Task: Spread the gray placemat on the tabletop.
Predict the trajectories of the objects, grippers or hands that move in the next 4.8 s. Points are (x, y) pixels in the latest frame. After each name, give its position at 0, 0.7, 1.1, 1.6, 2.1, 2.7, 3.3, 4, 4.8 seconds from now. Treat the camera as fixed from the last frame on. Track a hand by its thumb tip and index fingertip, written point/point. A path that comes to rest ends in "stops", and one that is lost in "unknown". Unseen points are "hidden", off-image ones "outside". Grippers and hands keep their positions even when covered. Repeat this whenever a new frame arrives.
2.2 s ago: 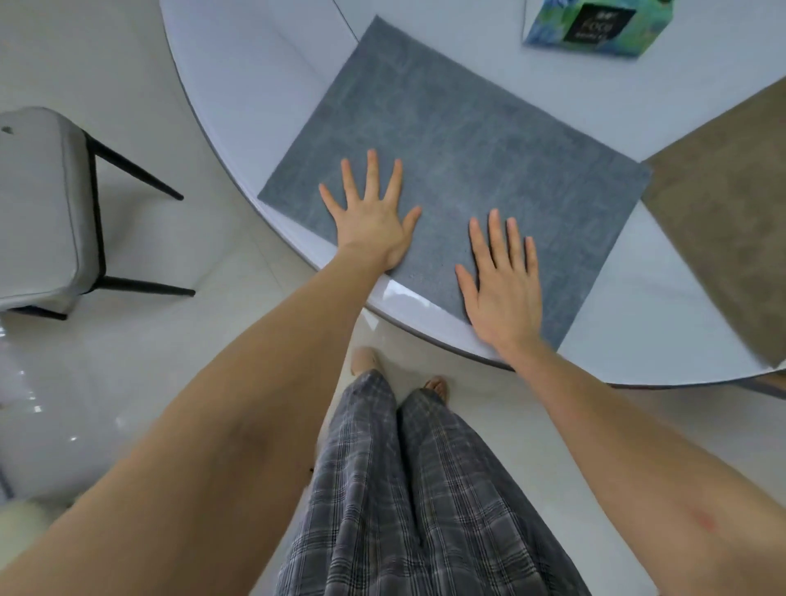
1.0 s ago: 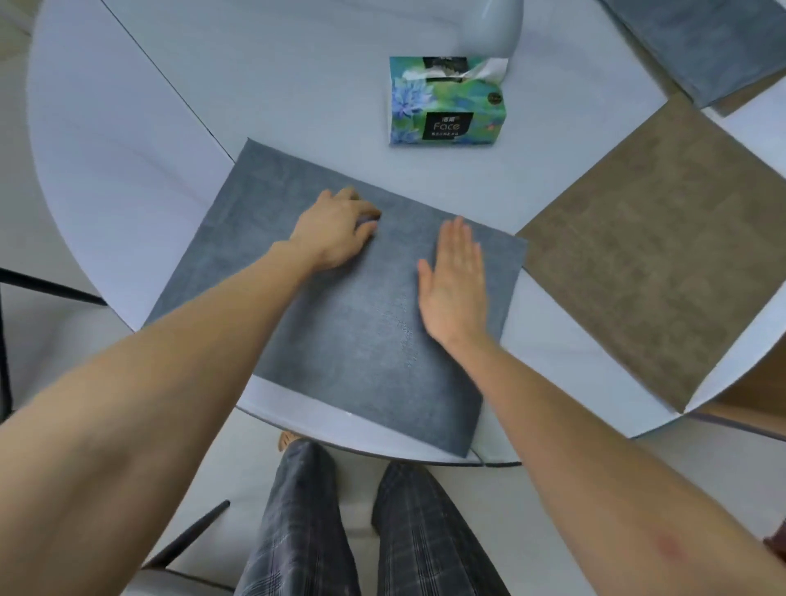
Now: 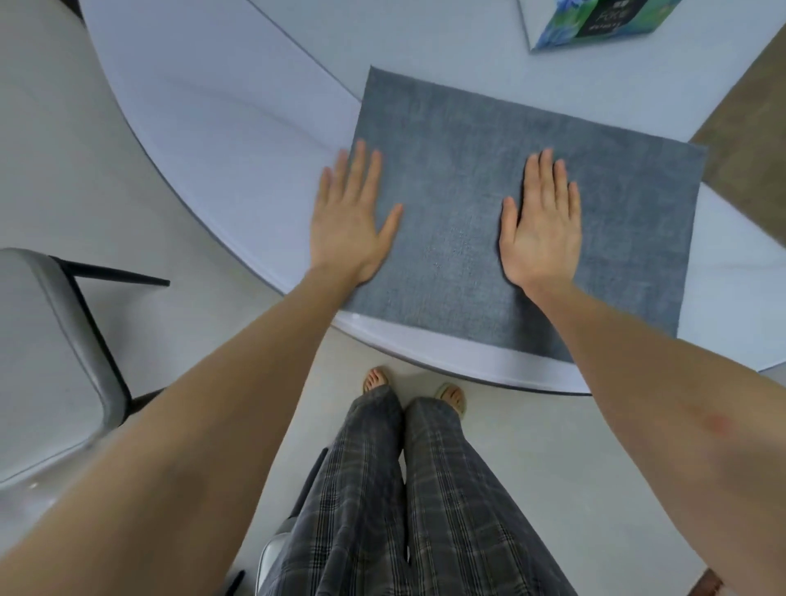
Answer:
left hand: (393, 204)/(368, 155) (424, 262)/(412, 213) (452, 268)/(413, 219) (712, 211)/(681, 172) outside outside outside outside unknown
right hand: (513, 197)/(539, 157) (502, 287)/(529, 243) (627, 353)/(663, 323) outside outside outside outside outside unknown

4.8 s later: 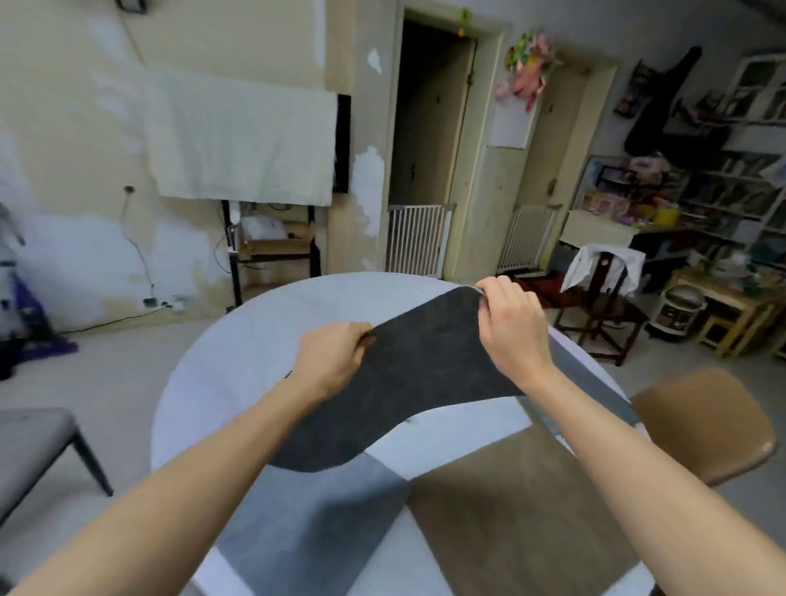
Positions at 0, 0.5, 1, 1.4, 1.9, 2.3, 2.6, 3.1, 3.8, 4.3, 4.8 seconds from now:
gray placemat: (411, 366) (49, 428) outside (77, 315) (208, 323) (238, 332) (245, 332) (256, 326) (266, 340) stops
left hand: (369, 332)/(368, 341) outside outside (5, 273)/(24, 271) (205, 264)/(218, 265) (269, 285)/(269, 288) (289, 305)/(295, 306) (301, 314)/(308, 315) (246, 351)/(292, 355) stops
right hand: (487, 301)/(482, 299) (104, 301)/(116, 306) (21, 260)/(33, 267) (131, 258)/(136, 266) (254, 307)/(258, 314) (280, 332)/(282, 341) (276, 349)/(274, 357) (270, 349)/(268, 356) (249, 381)/(265, 392) (245, 386)/(270, 396) (242, 385)/(267, 389)

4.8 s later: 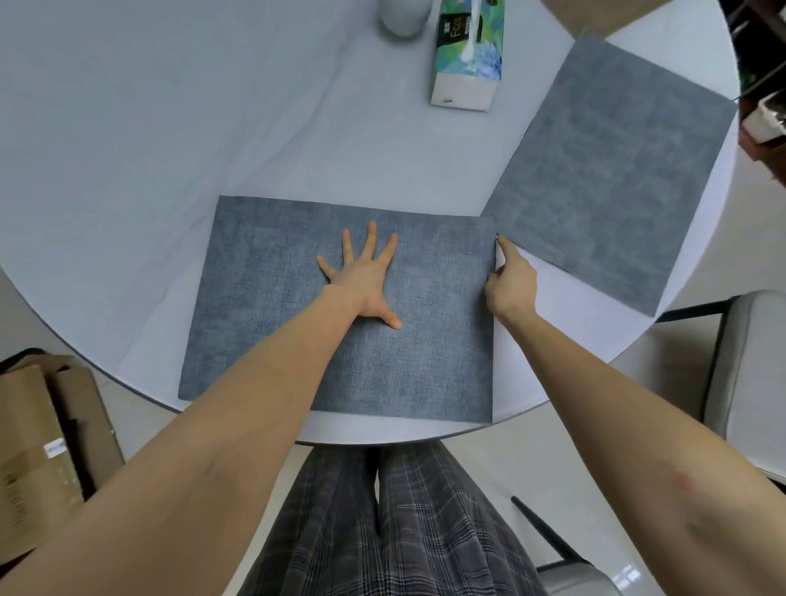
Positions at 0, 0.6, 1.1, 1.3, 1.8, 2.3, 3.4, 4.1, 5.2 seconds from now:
gray placemat: (344, 307) (342, 304) (341, 306) (341, 306) (342, 308) (345, 309) (359, 300) stops
left hand: (401, 330)/(393, 235) (402, 325)/(393, 231) (252, 290)/(223, 262) (197, 331)/(185, 327) (197, 363)/(181, 347) (195, 373)/(183, 353) (352, 309)/(329, 283) (393, 273)/(392, 234) (303, 227)/(304, 196)
right hand: (501, 276)/(495, 235) (499, 272)/(499, 242) (345, 311)/(355, 284) (267, 352)/(293, 302) (243, 403)/(287, 334) (243, 409)/(282, 341) (474, 377)/(505, 348) (456, 249)/(484, 221) (346, 285)/(372, 253)

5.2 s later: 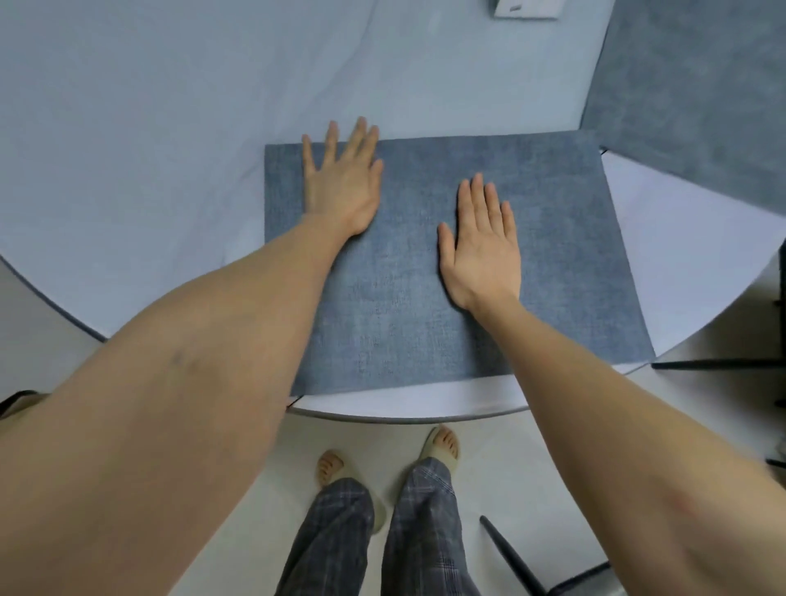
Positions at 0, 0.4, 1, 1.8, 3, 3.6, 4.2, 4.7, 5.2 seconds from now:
left hand: (379, 163)/(373, 129) (346, 291)/(326, 240) (344, 286)/(329, 239) outside outside outside outside outside outside
right hand: (447, 222)/(470, 182) (441, 231)/(473, 197) (549, 315)/(572, 296) (573, 21)/(551, 55) outside outside outside outside outside

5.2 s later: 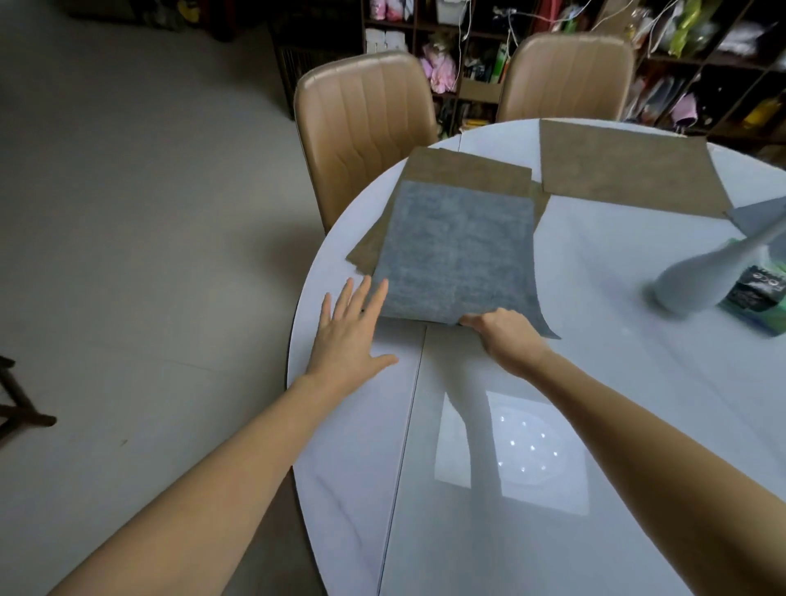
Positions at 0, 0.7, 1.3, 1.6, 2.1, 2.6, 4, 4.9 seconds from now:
gray placemat: (461, 254) (444, 535) outside outside outside outside outside outside
left hand: (398, 350)/(380, 276) outside outside outside outside outside outside outside
right hand: (490, 328)/(454, 317) outside outside outside outside outside outside outside

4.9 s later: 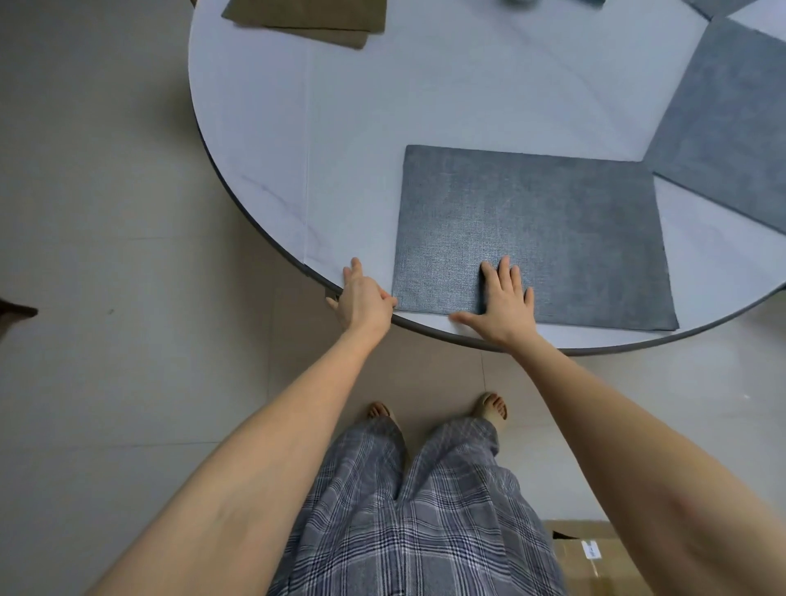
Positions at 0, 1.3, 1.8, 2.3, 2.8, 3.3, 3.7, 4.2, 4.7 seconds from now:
left hand: (394, 299)/(385, 296) (548, 252)/(533, 232) (574, 184)/(551, 179) (578, 191)/(563, 158) (545, 173)/(545, 158) (476, 172)/(465, 142) (456, 186)/(440, 152) (450, 282)/(436, 248) (448, 281)/(437, 247)
right hand: (451, 312)/(488, 260) (652, 274)/(671, 245) (585, 228)/(591, 196) (632, 178)/(646, 152) (603, 180)/(619, 150) (499, 198)/(519, 173) (499, 199)/(519, 172) (501, 200)/(523, 174) (580, 291)/(594, 259)

